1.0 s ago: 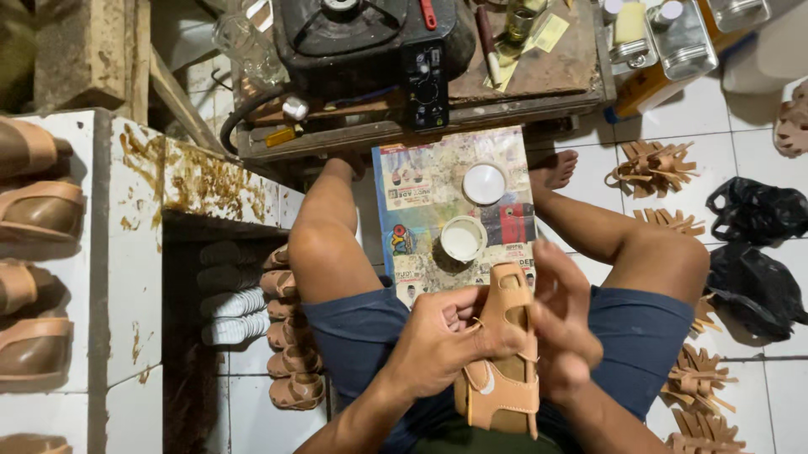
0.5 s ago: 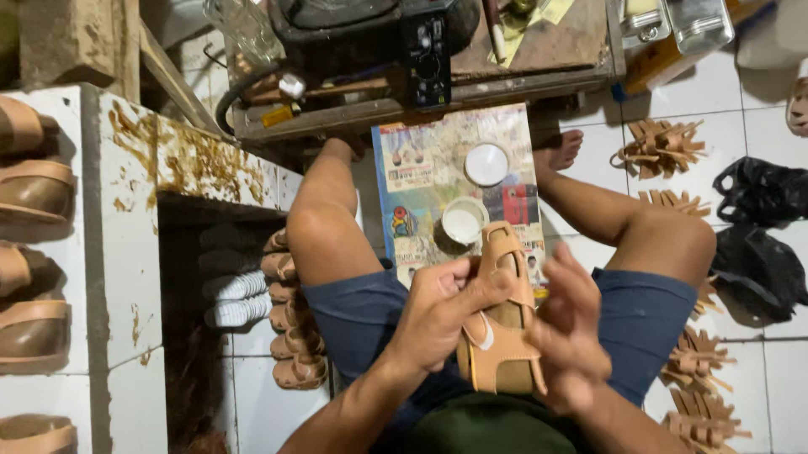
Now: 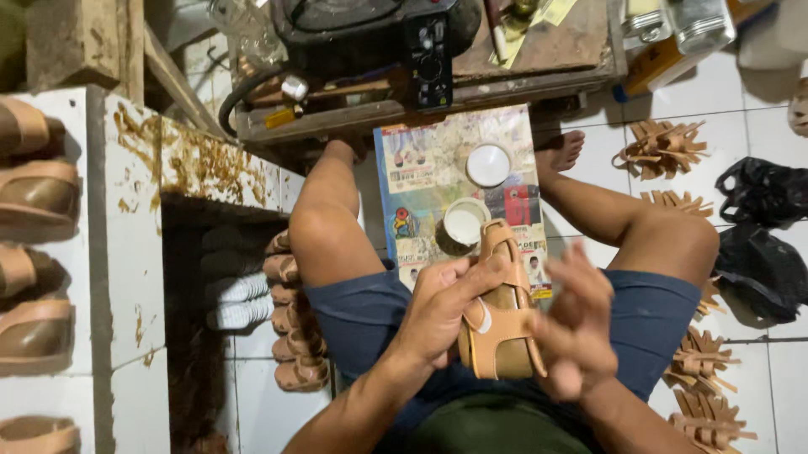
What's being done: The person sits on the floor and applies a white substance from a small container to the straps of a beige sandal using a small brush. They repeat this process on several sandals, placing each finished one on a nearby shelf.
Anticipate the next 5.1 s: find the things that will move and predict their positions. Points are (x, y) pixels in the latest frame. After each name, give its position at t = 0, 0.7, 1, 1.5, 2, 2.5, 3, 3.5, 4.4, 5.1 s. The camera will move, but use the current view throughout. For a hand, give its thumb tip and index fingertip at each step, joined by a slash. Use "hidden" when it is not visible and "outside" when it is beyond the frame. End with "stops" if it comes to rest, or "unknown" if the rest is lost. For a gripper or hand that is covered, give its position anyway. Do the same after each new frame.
beige strapped sandal on a shoe last: (501, 306) (495, 307) (502, 315) (500, 322) (496, 330) (512, 343) (509, 332) (515, 341) (510, 340) (421, 300)
left hand: (490, 259)/(507, 274) (488, 260)/(515, 274) (500, 268)/(526, 267) (488, 279)/(517, 277) (498, 314)/(506, 275) (513, 326)/(521, 288) (516, 321)/(523, 275) (532, 360)/(534, 288) (531, 376)/(520, 280) (392, 284)/(419, 256)
right hand: (562, 372)/(525, 312) (584, 406)/(523, 333) (584, 425)/(528, 343) (586, 439)/(527, 352) (589, 453)/(537, 347) (604, 421)/(541, 336) (616, 408)/(544, 321) (642, 413)/(562, 321) (624, 370)/(555, 293) (458, 240)/(459, 212)

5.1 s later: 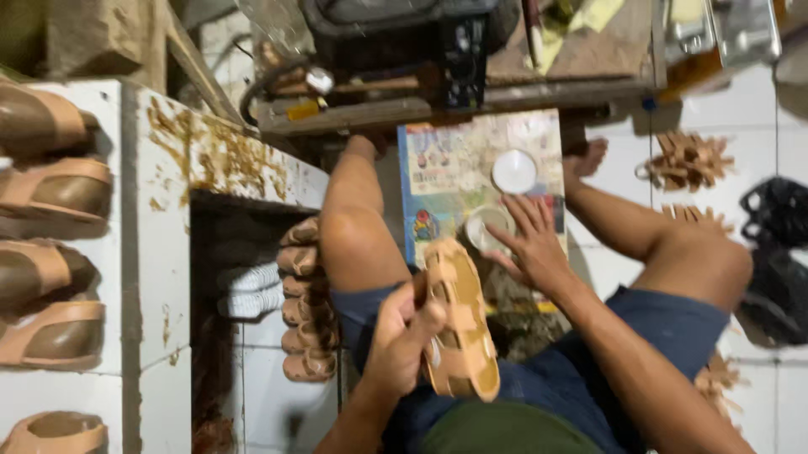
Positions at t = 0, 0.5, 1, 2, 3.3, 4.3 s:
beige strapped sandal on a shoe last: (460, 322) (507, 340) (525, 351) (572, 367) (414, 304) (488, 327)
left hand: (434, 306)/(456, 273) (502, 323)/(519, 288) (546, 390)/(528, 276) (559, 412)/(563, 307) (349, 271)/(416, 255) (454, 265)/(505, 282)
right hand: (485, 251)/(488, 221) (586, 357)/(523, 297) (626, 415)/(562, 320) (668, 431)/(596, 344) (482, 253)/(484, 219) (537, 349)/(505, 261)

